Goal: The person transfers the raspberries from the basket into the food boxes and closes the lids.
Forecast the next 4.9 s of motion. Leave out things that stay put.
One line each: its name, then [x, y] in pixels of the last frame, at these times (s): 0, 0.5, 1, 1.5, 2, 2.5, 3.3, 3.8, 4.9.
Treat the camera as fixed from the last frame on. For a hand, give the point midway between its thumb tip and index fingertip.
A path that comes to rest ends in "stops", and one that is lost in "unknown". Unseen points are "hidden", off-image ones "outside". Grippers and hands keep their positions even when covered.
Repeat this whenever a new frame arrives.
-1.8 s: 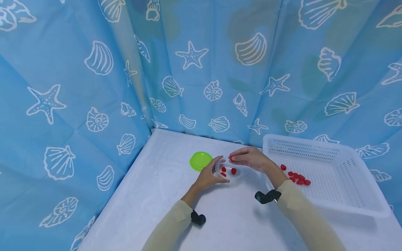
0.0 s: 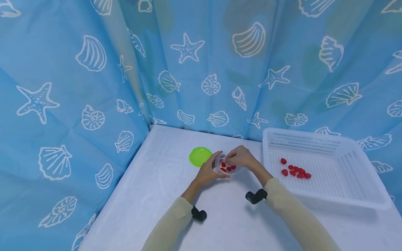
right hand: [228, 158] [242, 144] [273, 140] [285, 146] [284, 154] [279, 158] [278, 158] [281, 160] [280, 155]

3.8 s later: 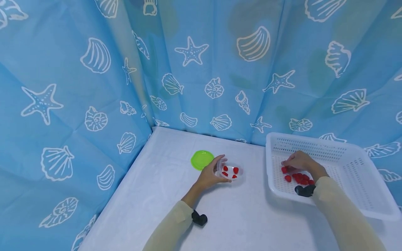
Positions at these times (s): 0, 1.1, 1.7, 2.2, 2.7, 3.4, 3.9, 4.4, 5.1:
red raspberry: [285, 169] [286, 164] [285, 157] [282, 148] [268, 142] [243, 149] [238, 156] [234, 161] [230, 170]
right hand: [284, 165] [283, 160] [283, 152] [281, 144] [267, 138] [243, 146] [237, 152] [233, 157] [230, 166]

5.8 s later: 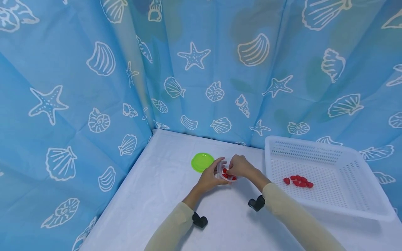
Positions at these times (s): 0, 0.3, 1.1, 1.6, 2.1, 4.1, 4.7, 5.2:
red raspberry: hidden hidden [303, 180] [303, 180] [303, 180] [299, 169] [298, 168] [294, 162]
right hand: [230, 170] [234, 163] [286, 146] [298, 159] [298, 164] stops

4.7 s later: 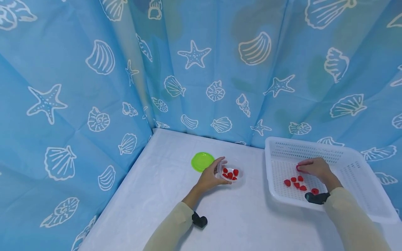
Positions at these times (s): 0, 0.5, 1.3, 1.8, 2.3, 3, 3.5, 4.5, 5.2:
red raspberry: [299, 168] [295, 163] [288, 153] [282, 147] [265, 143] [239, 156] [231, 165] [225, 170] [224, 171]

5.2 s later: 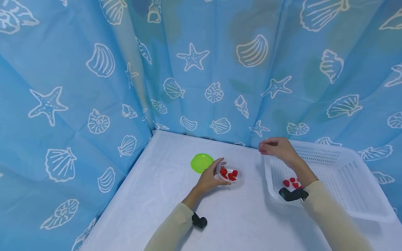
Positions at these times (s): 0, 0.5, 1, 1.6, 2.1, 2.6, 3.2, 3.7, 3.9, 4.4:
red raspberry: [299, 179] [299, 179] [299, 179] [299, 179] [297, 175] [293, 173] [291, 173] [288, 168] [287, 165] [285, 159]
right hand: [260, 144] [289, 149] [296, 159] [295, 170] [295, 172] [293, 166] [289, 170] [286, 159] [285, 153] [284, 148]

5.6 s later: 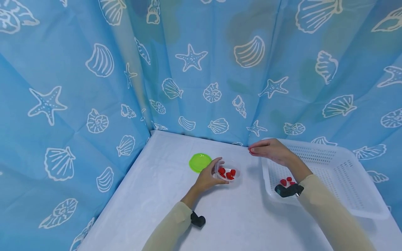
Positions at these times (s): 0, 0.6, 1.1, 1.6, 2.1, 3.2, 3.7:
red raspberry: [252, 150] [237, 158] [231, 165] [228, 171] [229, 178] stops
right hand: [251, 148] [236, 156] [230, 162] [228, 167] [229, 160] [281, 151] [281, 164]

